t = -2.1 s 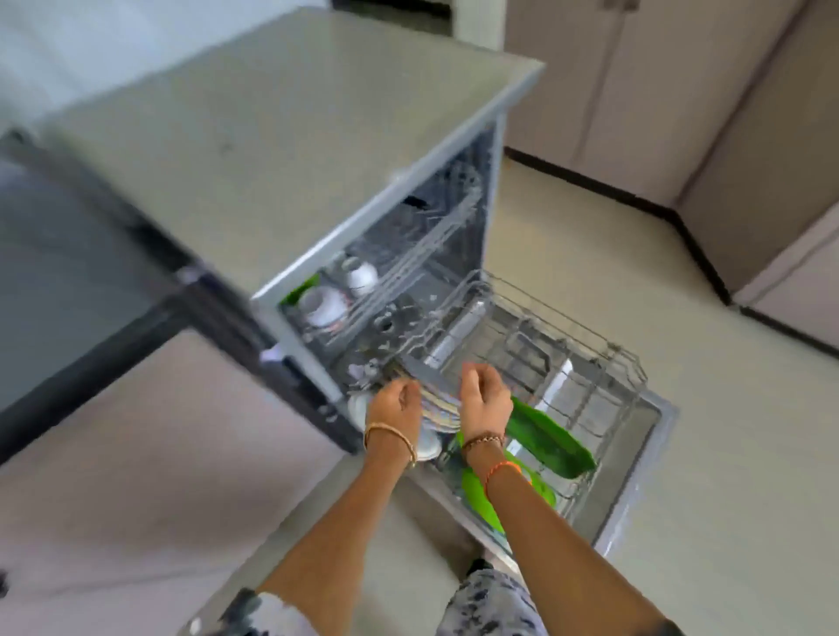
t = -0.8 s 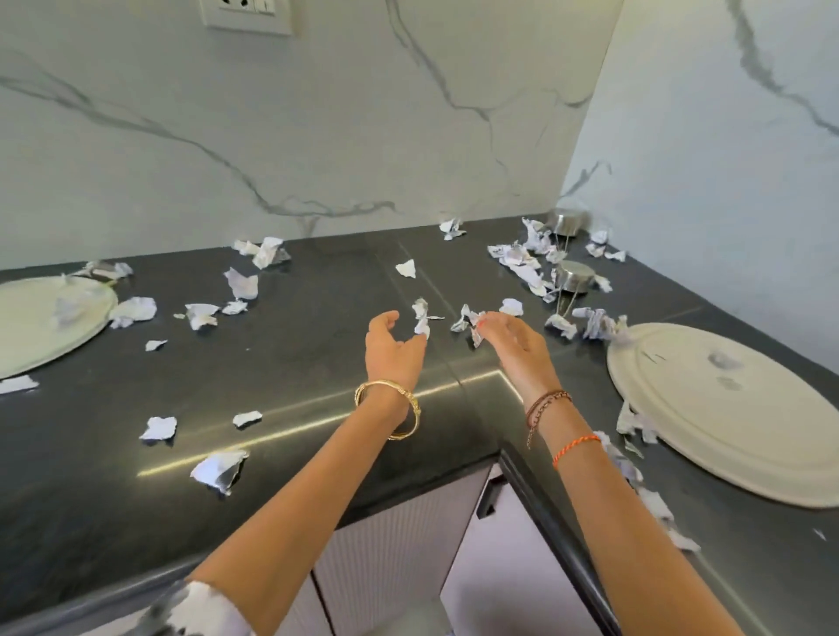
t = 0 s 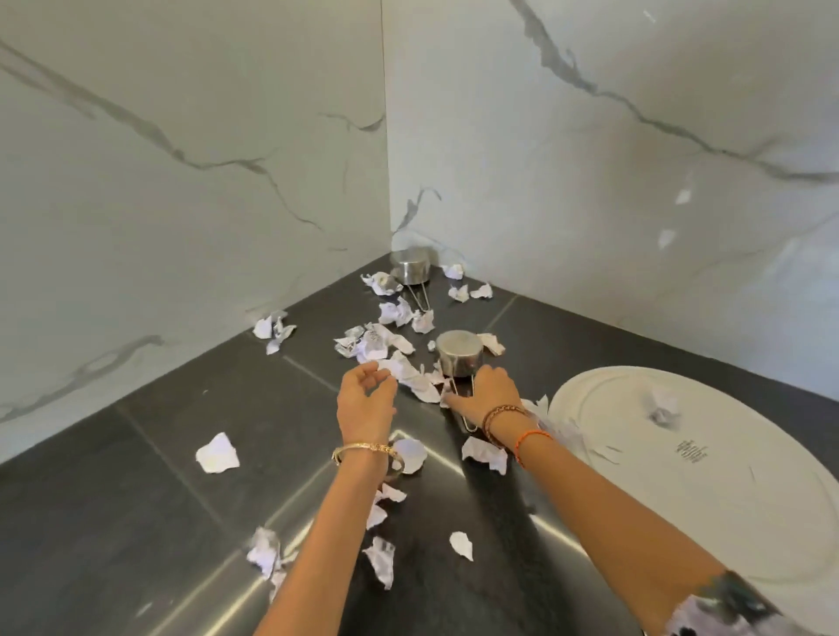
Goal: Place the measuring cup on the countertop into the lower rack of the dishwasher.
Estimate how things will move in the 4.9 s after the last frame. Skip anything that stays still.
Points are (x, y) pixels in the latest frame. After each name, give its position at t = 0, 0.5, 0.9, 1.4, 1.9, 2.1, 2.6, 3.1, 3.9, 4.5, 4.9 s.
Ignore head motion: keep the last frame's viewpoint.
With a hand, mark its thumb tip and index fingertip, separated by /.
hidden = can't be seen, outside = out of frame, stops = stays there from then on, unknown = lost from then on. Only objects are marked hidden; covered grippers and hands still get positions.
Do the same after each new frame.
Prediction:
small steel measuring cup: (459, 353) (458, 347) (414, 322) (360, 299) (345, 297) (359, 284) (535, 289) outside hidden hidden hidden
larger steel measuring cup: (410, 265) (410, 265) (410, 265) (410, 265) (409, 268) (420, 266) (669, 246) outside hidden hidden hidden
left hand: (386, 375)/(376, 362) (426, 378)/(422, 373) (438, 328)/(439, 340) (396, 319)/(380, 314) (377, 324)/(367, 318) (387, 312)/(380, 313) (551, 320)/(531, 337) outside unknown
right hand: (442, 392)/(476, 380) (455, 388)/(457, 389) (426, 381)/(435, 377) (417, 304)/(424, 303) (413, 297)/(421, 293) (426, 288)/(429, 287) (636, 302)/(650, 307) outside unknown

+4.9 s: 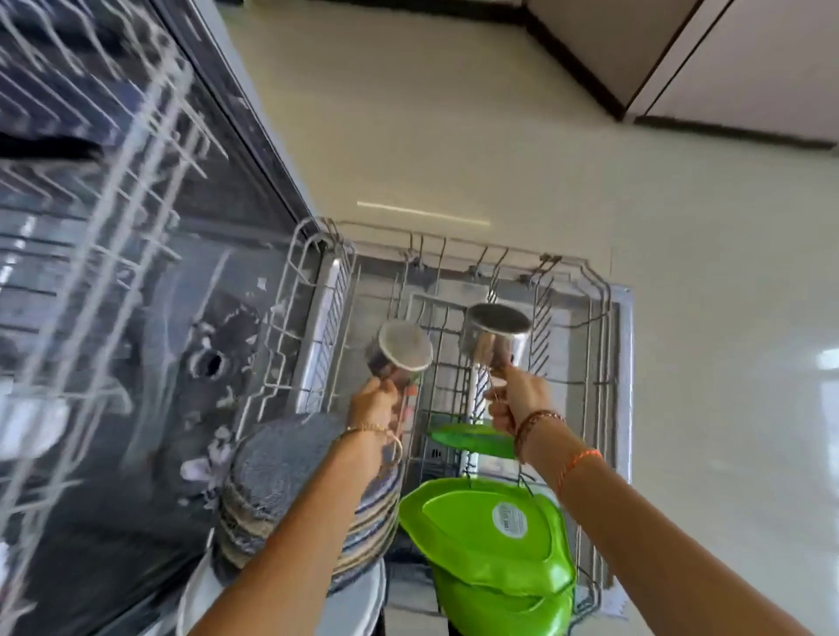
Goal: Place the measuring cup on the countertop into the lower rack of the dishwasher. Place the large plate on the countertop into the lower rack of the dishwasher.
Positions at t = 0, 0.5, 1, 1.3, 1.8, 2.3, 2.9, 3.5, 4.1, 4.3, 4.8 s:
small steel measuring cup: (400, 351) (437, 311) (459, 304) (459, 309) (459, 309) (459, 309) (459, 309) (459, 309) hidden hidden hidden
larger steel measuring cup: (496, 336) (488, 305) (457, 335) (427, 365) (430, 383) (427, 401) (420, 404) (420, 404) hidden hidden hidden
left hand: (390, 388)/(399, 385) (440, 338)/(439, 335) (419, 357)/(432, 351) (411, 340)/(409, 359) (432, 376)/(418, 372) (420, 412)/(406, 392) (401, 398)/(397, 387) outside unknown
right hand: (503, 369)/(487, 378) (483, 347)/(479, 351) (462, 380)/(447, 381) (435, 409)/(422, 406) (415, 424)/(417, 413) (440, 437)/(429, 439) (481, 448)/(479, 422) outside unknown

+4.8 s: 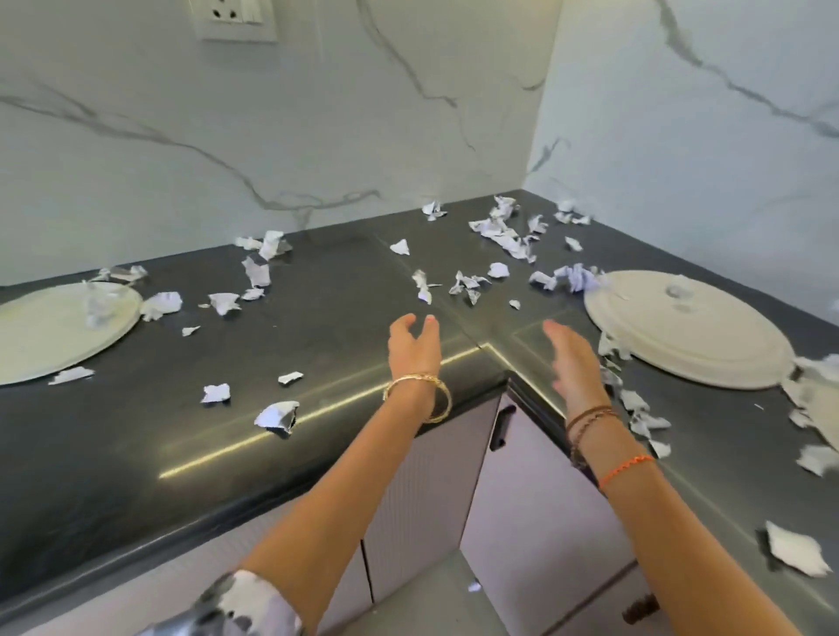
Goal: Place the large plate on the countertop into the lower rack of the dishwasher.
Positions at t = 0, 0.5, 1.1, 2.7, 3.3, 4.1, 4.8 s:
large white plate with green leaf print: (688, 328) (688, 328) (675, 319) (697, 301) (750, 224) outside hidden
left hand: (428, 315)/(411, 312) (557, 270)/(567, 277) (626, 274)/(605, 271) (621, 236)/(616, 250) (703, 153)/(718, 201) outside unknown
right hand: (540, 319)/(540, 327) (692, 327)/(698, 350) (738, 341)/(767, 376) (793, 333)/(813, 333) outside outside unknown

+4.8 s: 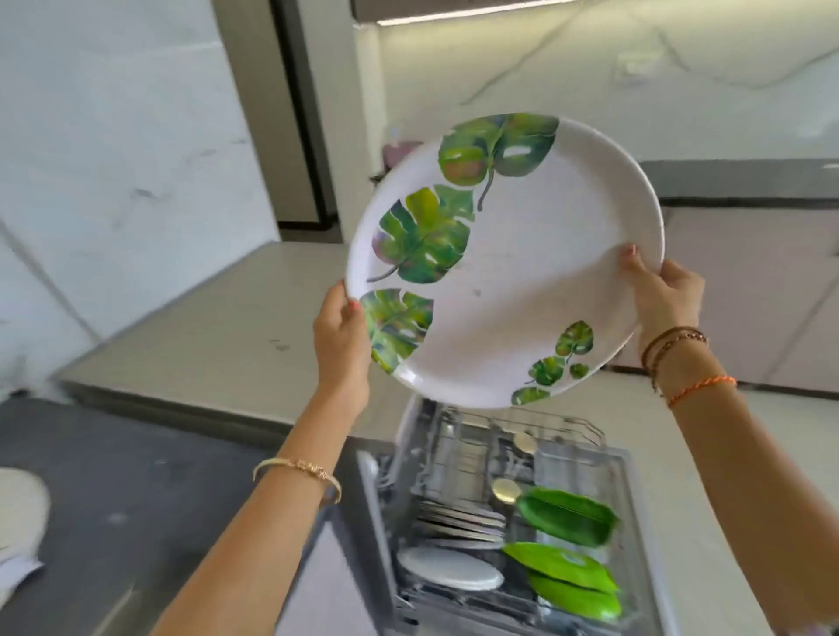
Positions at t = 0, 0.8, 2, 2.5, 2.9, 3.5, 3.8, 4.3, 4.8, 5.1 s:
large white plate with green leaf print: (505, 262) (579, 355) (504, 398) (490, 407) (492, 402) (488, 411) (487, 412) (495, 407) (486, 409) (486, 409)
left hand: (353, 303)/(374, 289) (504, 317)/(514, 312) (482, 365)/(482, 363) (474, 376)/(474, 373) (464, 391)/(469, 359) (465, 407)/(467, 372) (465, 407)/(465, 378) (470, 414)/(477, 382) (487, 378)/(491, 370) (494, 358)/(491, 357)
right hand: (622, 247)/(617, 252) (653, 352)/(655, 360) (548, 384)/(541, 380) (527, 386)/(522, 386) (529, 383)/(521, 373) (530, 400)/(518, 385) (531, 407)/(520, 391) (534, 397)/(526, 388) (545, 341)/(537, 330) (531, 329)/(520, 320)

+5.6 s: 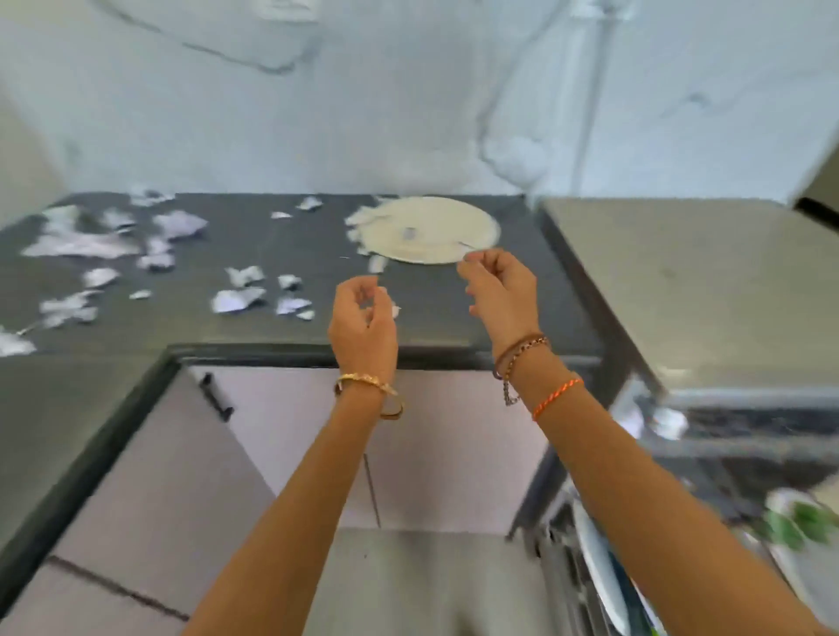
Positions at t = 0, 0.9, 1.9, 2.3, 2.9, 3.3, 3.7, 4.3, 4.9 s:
small speckled cream plate: hidden hidden hidden outside outside (195, 222) (653, 302) outside (809, 546)
left hand: (378, 288)/(380, 281) outside unknown
right hand: (456, 264)/(464, 265) outside outside outside outside (282, 234)/(302, 229) (721, 351)/(758, 340) outside outside

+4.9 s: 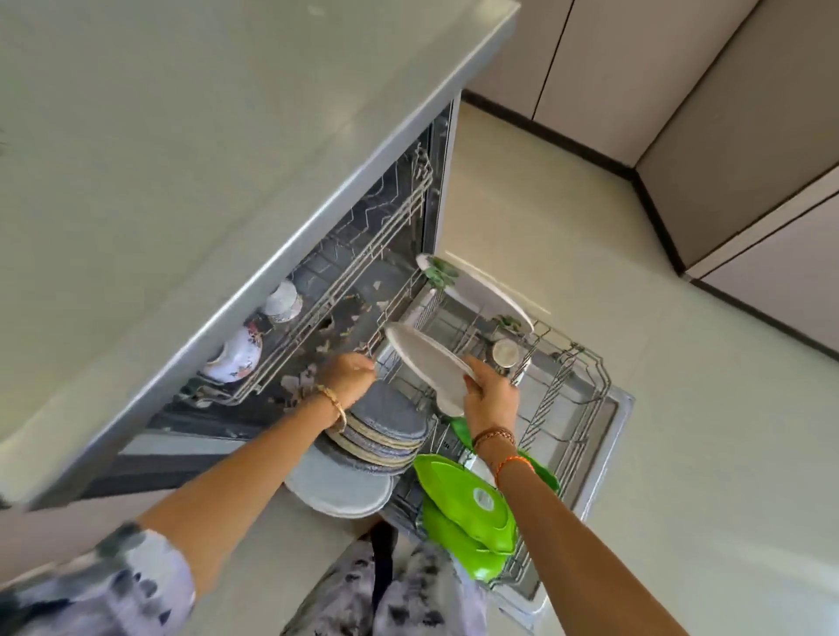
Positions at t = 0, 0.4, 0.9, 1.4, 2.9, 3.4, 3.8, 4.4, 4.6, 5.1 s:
small speckled cream plate: (433, 366) (415, 359) (393, 377) (386, 374) (390, 387) (402, 406) (402, 406) hidden hidden hidden
left hand: (372, 373)/(381, 370) (372, 394)/(364, 378) (361, 379)/(362, 354) (366, 374)/(364, 356) (371, 384)/(379, 372) (412, 394)/(416, 375) (34, 507)/(18, 465) unknown
right hand: (472, 380)/(462, 355) (450, 375)/(436, 354) (419, 395)/(402, 377) (408, 395)/(395, 376) (418, 395)/(428, 392) (465, 340)/(466, 330) outside unknown

